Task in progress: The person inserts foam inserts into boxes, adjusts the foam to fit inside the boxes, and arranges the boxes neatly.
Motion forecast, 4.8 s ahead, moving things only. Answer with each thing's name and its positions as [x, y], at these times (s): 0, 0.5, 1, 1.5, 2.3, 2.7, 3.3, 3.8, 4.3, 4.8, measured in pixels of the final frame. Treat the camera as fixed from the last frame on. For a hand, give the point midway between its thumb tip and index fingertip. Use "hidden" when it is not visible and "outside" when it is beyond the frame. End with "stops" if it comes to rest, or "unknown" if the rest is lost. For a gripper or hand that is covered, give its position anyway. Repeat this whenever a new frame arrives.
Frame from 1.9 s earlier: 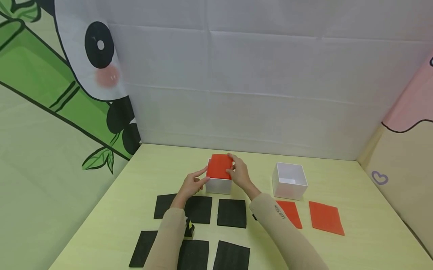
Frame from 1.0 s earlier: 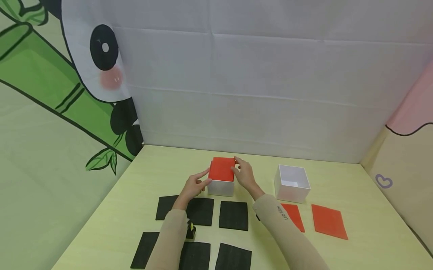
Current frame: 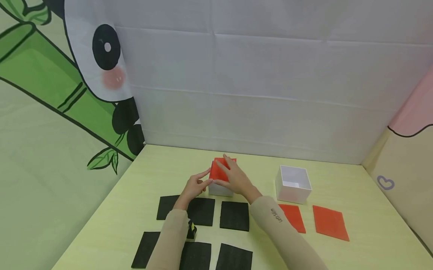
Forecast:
right hand: [210, 171] [206, 174] [207, 170] [211, 170] [205, 175] [205, 177] [205, 178] [210, 178] [218, 181] [227, 184]

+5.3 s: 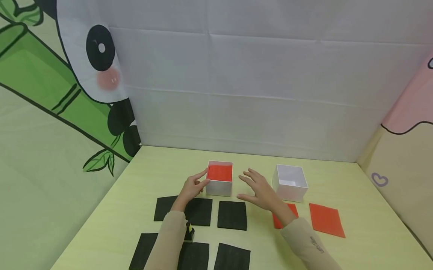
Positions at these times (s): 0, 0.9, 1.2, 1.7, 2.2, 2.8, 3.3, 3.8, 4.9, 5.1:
right hand: [232, 185] [250, 192] [254, 194] [259, 200] [266, 205] [276, 210] [282, 215] [283, 220] stops

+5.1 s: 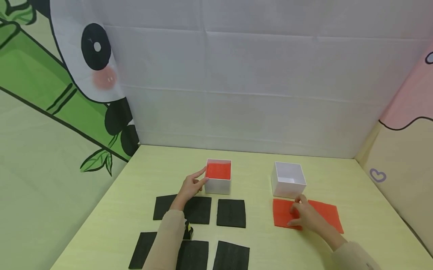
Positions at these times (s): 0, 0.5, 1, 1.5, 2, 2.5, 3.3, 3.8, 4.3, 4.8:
red foam square: [286, 214] [287, 217] [286, 217] [282, 214] [275, 209] [266, 200] [256, 186] [245, 177] [235, 171] [226, 167]
right hand: [283, 218] [286, 218] [286, 212] [280, 207] [274, 204] [267, 195] [258, 181] [248, 172] [239, 166] [229, 161]

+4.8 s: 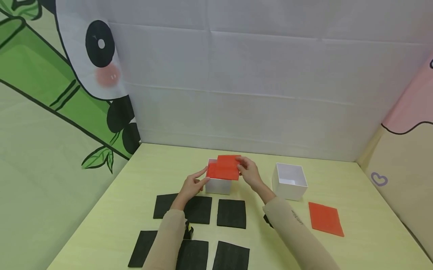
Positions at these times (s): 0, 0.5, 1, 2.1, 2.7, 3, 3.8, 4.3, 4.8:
red foam square: [228, 167] [222, 167] [220, 166] [220, 168] [218, 167] stops
right hand: [230, 161] [225, 160] [224, 159] [223, 165] [207, 172] [207, 174] [202, 179] stops

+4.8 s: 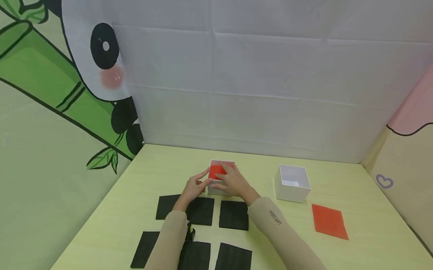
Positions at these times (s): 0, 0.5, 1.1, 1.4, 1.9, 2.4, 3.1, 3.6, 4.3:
right hand: [208, 182] [215, 180] [220, 179] [224, 179] [231, 178] [240, 179] [250, 187] [261, 192] [278, 200]

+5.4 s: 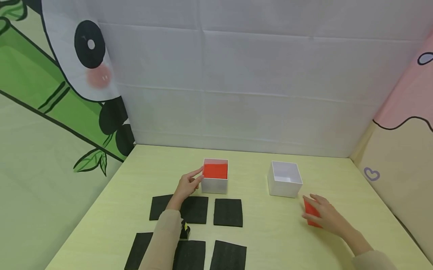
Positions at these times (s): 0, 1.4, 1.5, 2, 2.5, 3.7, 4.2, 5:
right hand: [296, 206] [306, 216] [307, 216] [307, 215] [308, 215] [320, 203] [321, 203] [308, 211]

